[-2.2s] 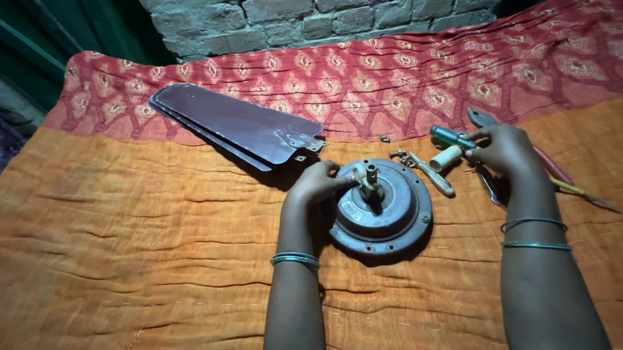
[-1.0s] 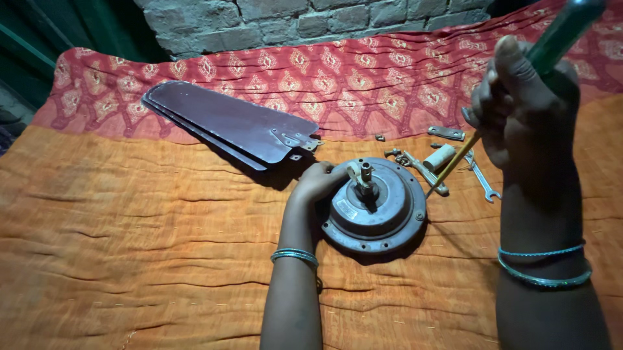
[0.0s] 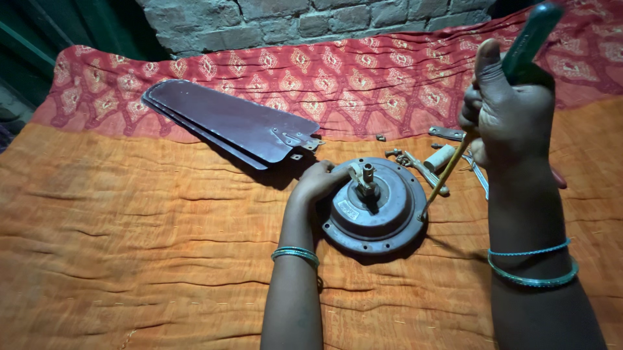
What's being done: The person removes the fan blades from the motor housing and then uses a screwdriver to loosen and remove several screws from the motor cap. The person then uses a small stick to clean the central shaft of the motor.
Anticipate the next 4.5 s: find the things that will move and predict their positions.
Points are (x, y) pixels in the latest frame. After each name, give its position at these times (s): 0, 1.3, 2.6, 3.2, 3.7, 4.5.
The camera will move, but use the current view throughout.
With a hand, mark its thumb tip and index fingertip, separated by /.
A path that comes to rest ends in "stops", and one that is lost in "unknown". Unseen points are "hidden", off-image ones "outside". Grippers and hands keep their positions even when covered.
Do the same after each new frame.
long screwdriver with green handle and yellow shaft: (482, 115) (477, 124) (463, 115) (449, 120) (455, 130) (479, 126)
left hand: (353, 170)/(337, 176) (356, 171)/(337, 176) (448, 175)/(435, 174) (445, 163)/(446, 159) (459, 172)/(451, 161) (463, 179)/(449, 169)
right hand: (492, 44)/(487, 86) (492, 54)/(493, 82) (478, 76)/(453, 103) (476, 53)/(465, 37) (526, 47)/(459, 93) (552, 40)/(495, 79)

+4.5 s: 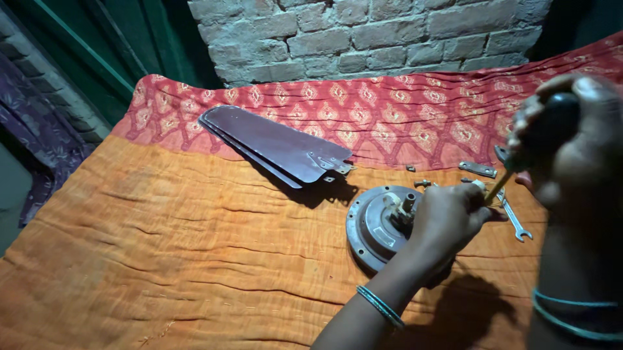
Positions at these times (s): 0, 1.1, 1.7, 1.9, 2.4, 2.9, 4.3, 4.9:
long screwdriver with green handle and yellow shaft: (516, 163) (491, 170) (491, 164) (500, 162) (502, 164) (494, 164) (508, 164) (538, 166)
left hand: (498, 213)/(483, 202) (474, 217)/(486, 197) (482, 208)/(480, 197) (477, 212)/(482, 198) (482, 207)/(472, 200) (475, 208)/(473, 200) (486, 219)/(473, 208) (500, 221)/(478, 190)
right hand: (588, 91)/(532, 121) (572, 93)/(511, 146) (543, 101)/(491, 128) (573, 92)/(509, 126) (564, 98)/(507, 122) (553, 102)/(493, 117) (591, 96)/(518, 132) outside/(550, 123)

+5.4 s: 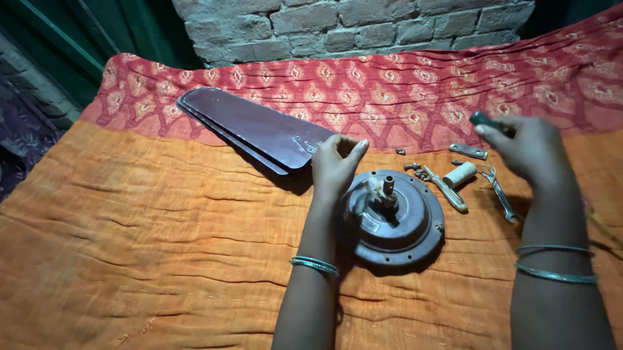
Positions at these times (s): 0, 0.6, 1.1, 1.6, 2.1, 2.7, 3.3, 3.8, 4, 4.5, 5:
long screwdriver with green handle and yellow shaft: (555, 175) (528, 196) stops
small metal screw: (440, 227) (438, 224) (435, 226) (428, 185) (422, 152) hidden hidden hidden hidden hidden hidden
left hand: (366, 141)/(358, 147) (354, 169)/(350, 176) (352, 172)/(349, 180) (353, 171)/(348, 180) (354, 172)/(349, 181) (355, 172)/(350, 181) (355, 169)/(353, 178) (343, 159)/(352, 168) stops
right hand: (478, 133)/(492, 122) (439, 220)/(452, 208) (441, 231)/(446, 222) (447, 181)/(450, 176) (426, 157)/(429, 147) (420, 160)/(413, 147) (382, 186)/(377, 177) (361, 187)/(365, 174) (387, 211)/(378, 187) (387, 218)/(374, 189) (382, 207)/(381, 187)

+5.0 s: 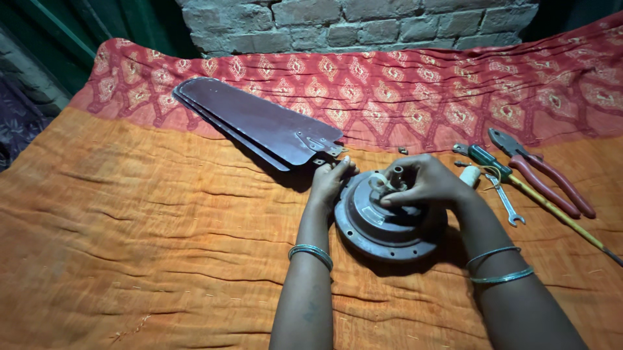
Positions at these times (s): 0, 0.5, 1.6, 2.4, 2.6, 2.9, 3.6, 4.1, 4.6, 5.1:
small whitish stick-like tester screwdriver: (452, 195) (452, 195) (452, 195) (452, 195) (452, 195) (452, 195) (452, 195) (452, 195) (463, 184) (495, 181)
left hand: (347, 158)/(352, 167) (349, 159)/(353, 168) (377, 195)/(384, 189) (386, 193)/(386, 185) (386, 192)/(385, 185) (385, 190)/(386, 183) (392, 191)/(393, 179) (389, 189)/(396, 180) (388, 190)/(394, 181) (383, 186)/(389, 178)
right hand: (385, 205)/(383, 185) (407, 201)/(399, 179) (407, 187)/(397, 179) (404, 183)/(393, 176) (404, 182)/(392, 174) (407, 185)/(398, 177) (525, 179)/(529, 178) (509, 195)/(511, 178) (451, 198)/(446, 178) (455, 197)/(444, 188)

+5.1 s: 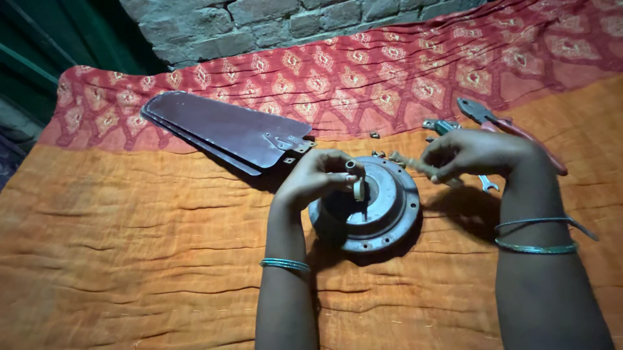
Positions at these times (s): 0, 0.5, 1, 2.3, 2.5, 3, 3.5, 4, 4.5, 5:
small whitish stick-like tester screwdriver: (426, 169) (424, 162) (414, 161) (408, 161) (402, 165) (406, 180) (401, 180) (402, 174) (400, 175) (399, 181)
right hand: (426, 178)/(416, 170) (410, 177)/(398, 163) (405, 177)/(394, 162) (411, 172)/(390, 159) (402, 177)/(392, 166) (397, 190)/(395, 169) (391, 185)/(393, 184) (396, 187)/(402, 177) (395, 192)/(398, 179) (395, 188)/(391, 197)

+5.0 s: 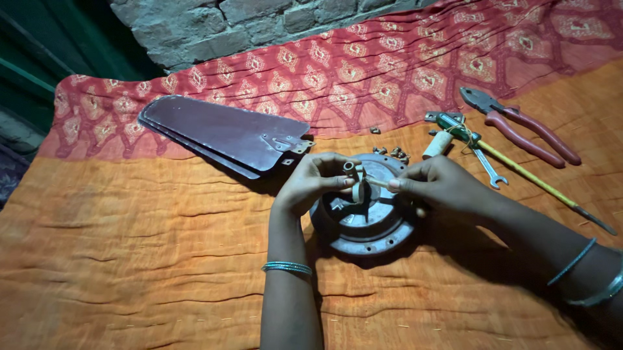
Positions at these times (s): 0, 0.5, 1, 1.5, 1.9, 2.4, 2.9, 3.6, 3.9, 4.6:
right hand: (395, 187)/(392, 197) (393, 196)/(394, 184) (395, 189)/(394, 207) (401, 186)/(396, 183) stops

